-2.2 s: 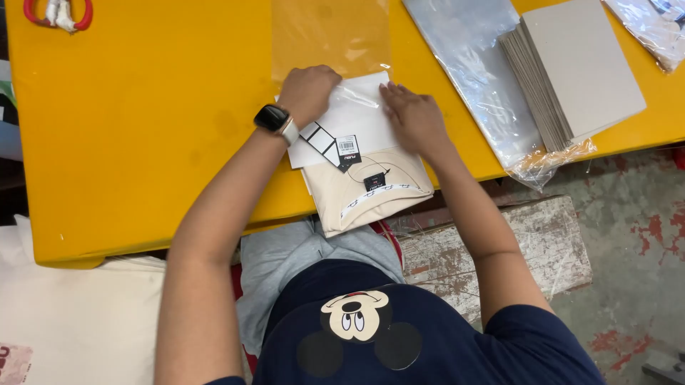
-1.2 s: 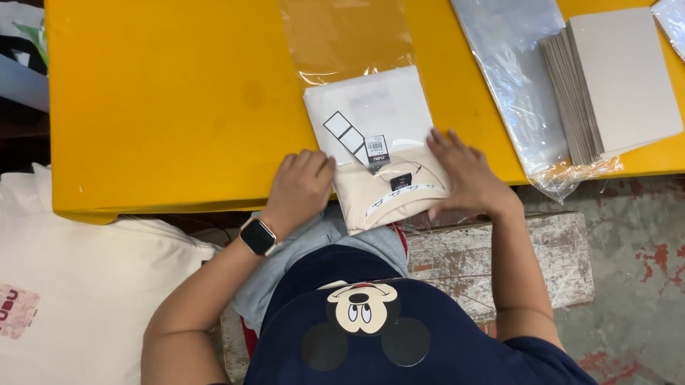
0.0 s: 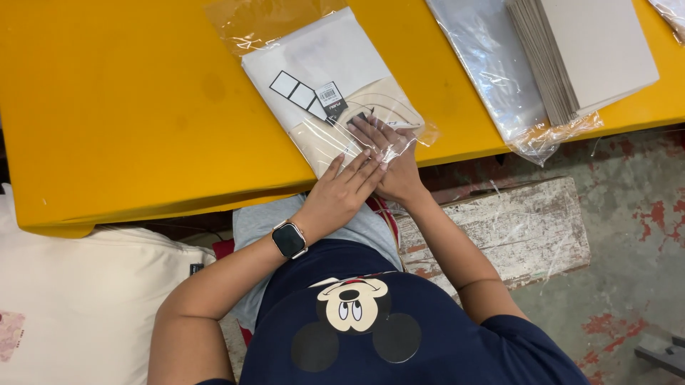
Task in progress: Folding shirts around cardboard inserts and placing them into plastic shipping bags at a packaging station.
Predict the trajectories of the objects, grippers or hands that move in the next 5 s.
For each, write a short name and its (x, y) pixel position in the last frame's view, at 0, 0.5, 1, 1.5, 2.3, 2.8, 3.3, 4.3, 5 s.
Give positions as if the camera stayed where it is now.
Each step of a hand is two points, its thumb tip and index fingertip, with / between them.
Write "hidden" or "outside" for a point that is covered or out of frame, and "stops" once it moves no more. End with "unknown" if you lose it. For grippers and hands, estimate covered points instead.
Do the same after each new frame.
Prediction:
folded cream shirt with white paper wrap: (332, 94) (320, 88) (291, 68) (333, 106) (336, 104) outside (312, 41) (327, 43) (327, 43)
clear plastic shipping bag: (321, 80) (319, 85) (307, 77) (335, 91) (338, 87) outside (323, 73) (334, 81) (338, 75)
thin adhesive backing strip: hidden hidden hidden hidden hidden hidden (326, 168) (358, 142) (406, 179)
left hand: (370, 185)/(386, 167) (390, 201)/(406, 186) (210, 56)/(177, 15) (298, 101)/(283, 48) (300, 28)/(275, 29) unknown
right hand: (360, 159)/(350, 126) (443, 161)/(383, 143) (402, 108)/(387, 97) (399, 62)/(401, 34) (396, 28)/(406, 46) outside (359, 123)/(339, 116) (294, 157)/(293, 154) (417, 193)/(415, 193)

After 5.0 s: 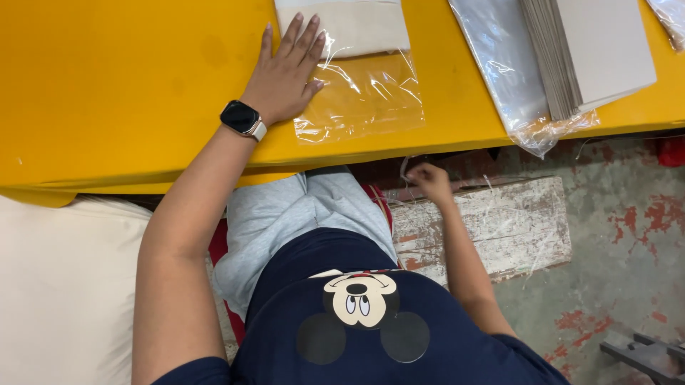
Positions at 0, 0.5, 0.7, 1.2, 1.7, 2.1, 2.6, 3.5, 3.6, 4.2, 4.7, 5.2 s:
folded cream shirt with white paper wrap: (342, 21) (342, 21) (349, 5) (358, 62) (359, 72) (353, 67) (340, 66) (339, 47) (340, 46) (336, 79) (329, 71) (336, 82)
clear plastic shipping bag: (349, 53) (352, 36) (351, 41) (358, 89) (355, 76) (350, 69) (338, 68) (337, 47) (337, 47) (333, 81) (328, 76) (336, 84)
thin adhesive backing strip: (405, 169) (390, 174) (390, 174) (390, 174) (390, 174) (390, 174) (390, 174) (390, 174) (390, 174) hidden hidden hidden
left hand: (321, 84)/(324, 36) (319, 64)/(322, 17) (322, 102)/(328, 65) (312, 163)/(334, 144) (302, 108)/(305, 114) (295, 96)/(294, 106) (284, 94)/(283, 102) (301, 63)/(277, 27) (343, 68)/(323, 16) (342, 117)/(326, 36) (336, 107)/(322, 39) (297, 35)/outside
right hand: (414, 184)/(412, 184) (429, 73)/(427, 33) (413, 91)/(398, 67) (417, 152)/(410, 132) (437, 89)/(422, 102) (426, 72)/(420, 88) (420, 67)/(414, 80) (403, 71)/(406, 87) (404, 71)/(409, 87) (345, 59)/(336, 17) (336, 67)/(323, 31) (413, 18)/(418, 9)

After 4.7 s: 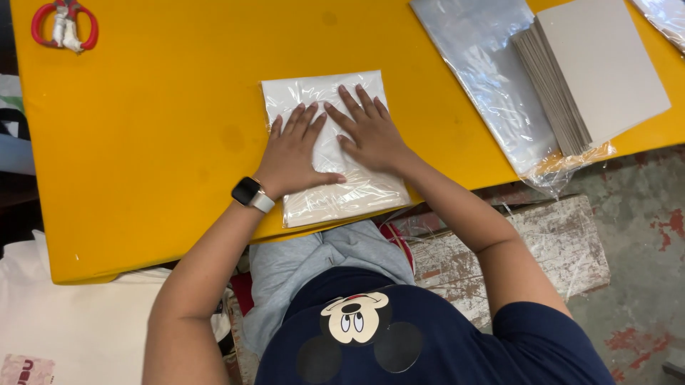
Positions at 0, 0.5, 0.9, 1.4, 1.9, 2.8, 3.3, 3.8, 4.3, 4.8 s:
left hand: (343, 177)/(325, 116) (302, 118)/(289, 87) (338, 196)/(325, 160) (339, 196)/(327, 160) (339, 195)/(325, 158) (340, 191)/(325, 154) stops
right hand: (340, 138)/(325, 107) (408, 85)/(413, 74) (392, 151)/(399, 161) (396, 142)/(400, 151) (383, 140)/(385, 132) (365, 148)/(363, 143) (373, 146)/(368, 142) (385, 141)/(371, 141) (394, 140)/(392, 143) (394, 134)/(393, 136)

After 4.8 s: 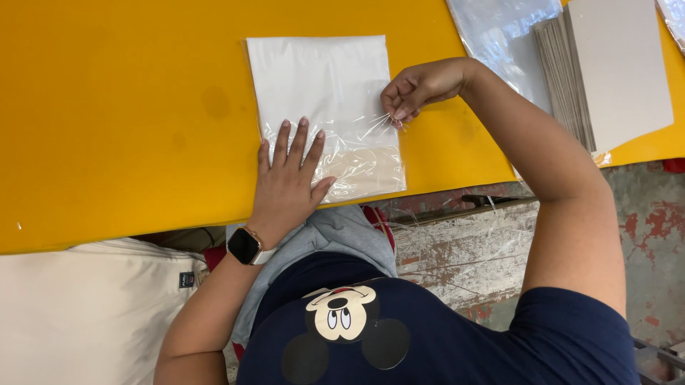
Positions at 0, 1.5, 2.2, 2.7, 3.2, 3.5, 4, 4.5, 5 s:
folded cream shirt with white paper wrap: (325, 120) (318, 122) (318, 117) (324, 120) (391, 61) (340, 112) (333, 81) (469, 57) outside
clear plastic shipping bag: (325, 120) (318, 122) (318, 117) (324, 120) (391, 61) (340, 112) (333, 81) (469, 57) outside
left hand: (334, 177)/(322, 133) (329, 179)/(318, 137) (323, 112)/(302, 68) (276, 84)/(264, 60) (257, 68)/(264, 56) (273, 186)/(288, 155) (334, 107)/(317, 68) (218, 228)/(224, 176) (114, 310)/(108, 280)
right hand: (400, 121)/(398, 123) (397, 115)/(412, 122) (327, 123)/(325, 81) (363, 79)/(373, 58) (494, 90)/(527, 66) (441, 158)/(435, 130) (376, 83)/(392, 51) (586, 127)/(580, 108) (331, 173)/(322, 160)

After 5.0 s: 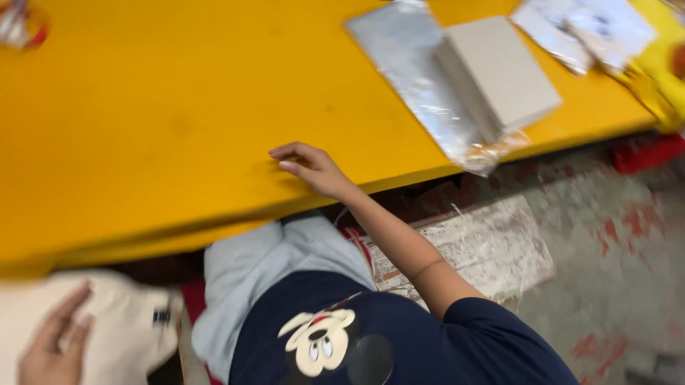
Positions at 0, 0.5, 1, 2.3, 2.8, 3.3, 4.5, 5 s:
cream FUBU T-shirt with hang tags: (96, 326) outside outside outside outside (222, 42) (250, 86) (243, 97)
left hand: (86, 317)/(83, 287) outside outside unknown
right hand: (287, 163)/(278, 155) (203, 204)/(194, 203) (194, 205)/(187, 205) outside outside (404, 101)/(392, 85) unknown

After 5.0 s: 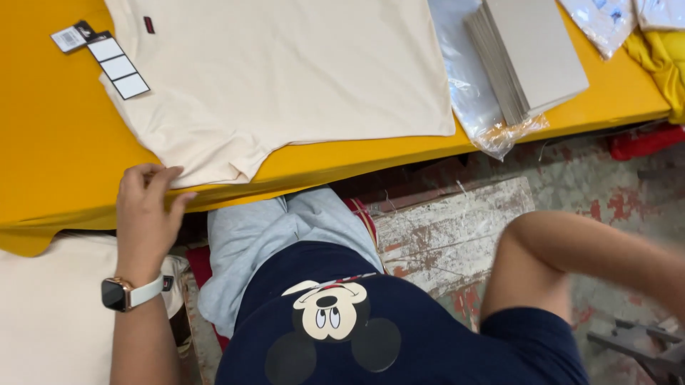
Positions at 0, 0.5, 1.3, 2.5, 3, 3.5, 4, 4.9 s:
cream FUBU T-shirt with hang tags: (284, 64) (291, 85) (269, 72) (203, 30) (214, 40) (235, 62) (253, 68) (279, 69)
left hand: (190, 193)/(178, 169) (181, 253)/(179, 243) outside (36, 53)/(29, 73) (130, 166)/(118, 174) (147, 177)/(124, 186) (162, 156)/(133, 127) outside
right hand: (545, 105)/(550, 74) (460, 160)/(451, 134) outside outside (101, 125)/(85, 124) (232, 206)/(223, 195) (330, 109)/(325, 83) (294, 41)/(283, 19)

